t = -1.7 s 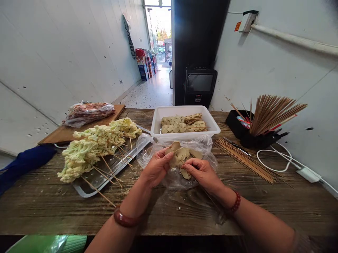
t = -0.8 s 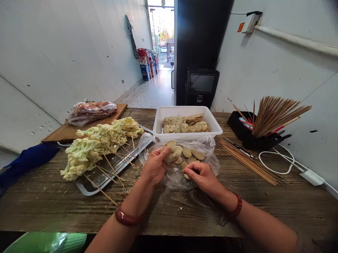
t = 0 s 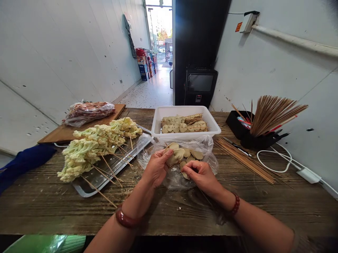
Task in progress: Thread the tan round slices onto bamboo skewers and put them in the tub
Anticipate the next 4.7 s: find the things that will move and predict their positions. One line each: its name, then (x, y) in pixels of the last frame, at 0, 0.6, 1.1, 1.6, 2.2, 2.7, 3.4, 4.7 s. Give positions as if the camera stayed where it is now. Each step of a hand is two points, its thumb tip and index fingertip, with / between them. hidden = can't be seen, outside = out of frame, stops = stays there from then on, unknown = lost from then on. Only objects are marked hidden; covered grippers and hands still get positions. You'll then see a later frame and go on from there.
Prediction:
bamboo skewer with tan slices: (177, 157) (180, 158) (192, 148) (191, 149) (186, 152) (192, 147) (188, 151) (179, 164)
tan round slice: hidden hidden (187, 170) (187, 170) (180, 161) (174, 153) (168, 151) (161, 143)
left hand: (175, 150)/(177, 150) (180, 153)/(181, 154) (169, 146)/(170, 145) (178, 159)/(182, 157) (185, 170)/(188, 174) (172, 151)/(168, 149) (171, 150)/(166, 149) (163, 145)/(161, 140)
right hand: (183, 168)/(184, 175) (184, 166)/(186, 174) (196, 156)/(193, 159) (195, 157)/(193, 161) (191, 159)/(190, 164) (197, 153)/(194, 157) (193, 159)/(191, 163) (184, 172)/(184, 177)

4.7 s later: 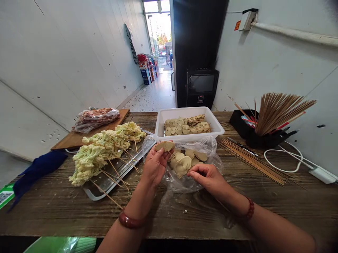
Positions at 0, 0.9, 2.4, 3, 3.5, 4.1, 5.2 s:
bamboo skewer with tan slices: (183, 167) (183, 166) (184, 164) (185, 164) (186, 162) (188, 160) (188, 159)
right hand: (189, 174)/(188, 179) (188, 174)/(187, 179) (190, 174)/(189, 179) (190, 173)/(189, 179) (192, 172)/(190, 177) (194, 168)/(191, 172) (195, 167)/(192, 170)

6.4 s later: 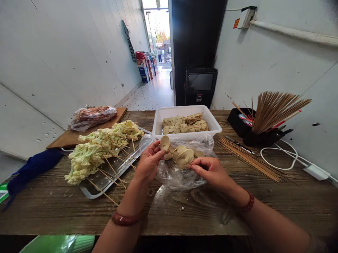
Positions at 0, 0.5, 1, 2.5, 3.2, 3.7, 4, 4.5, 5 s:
right hand: (191, 167)/(190, 171) (191, 167)/(189, 172) (191, 168)/(189, 171) (193, 169)/(194, 176) stops

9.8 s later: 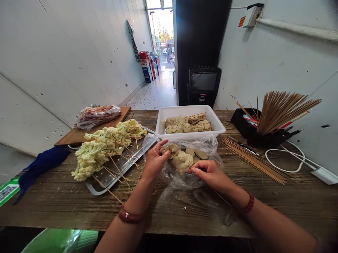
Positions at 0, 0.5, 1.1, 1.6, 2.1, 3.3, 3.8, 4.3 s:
bamboo skewer with tan slices: (184, 163) (183, 162) (182, 162) (181, 161) (181, 163) (187, 172) (186, 164) (178, 159)
tan round slice: (170, 150) (171, 149) (173, 149) (173, 148) (171, 150) (181, 157) (180, 152) (171, 146)
left hand: (173, 151)/(169, 141) (165, 143)/(171, 144) (172, 148)/(172, 150) (170, 145)/(173, 147) (175, 151)/(171, 150) (186, 156)/(181, 155) (176, 149)/(178, 147) (164, 142)/(169, 144)
right hand: (190, 170)/(189, 176) (191, 166)/(189, 173) (189, 168)/(188, 174) (189, 166)/(187, 172) (188, 170)/(187, 175) (186, 164)/(187, 163) (195, 155)/(192, 153) (188, 171)/(188, 174)

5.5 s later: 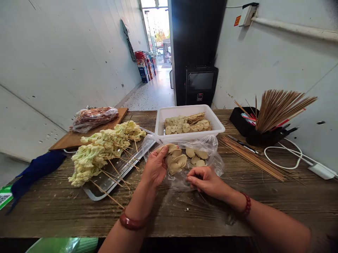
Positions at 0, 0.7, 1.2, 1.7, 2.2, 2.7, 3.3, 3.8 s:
bamboo skewer with tan slices: (177, 163) (178, 162) (182, 155) (181, 156) (183, 157) (185, 157) (181, 165) (181, 165)
tan round slice: (169, 149) (172, 147) (173, 143) (172, 144) (174, 144) (175, 142) (172, 148) (172, 148)
left hand: (170, 147)/(174, 146) (169, 145)/(173, 143) (181, 153)/(181, 149) (181, 153)/(181, 151) (183, 154)/(183, 153) (185, 156)/(185, 156) (167, 144)/(169, 142) (172, 148)/(171, 147)
right hand: (186, 180)/(188, 184) (187, 176)/(189, 182) (186, 172)/(188, 178) (185, 173)/(188, 179) (186, 171)/(189, 178) (187, 170)/(190, 177) (186, 176)/(190, 183) (187, 176)/(190, 183)

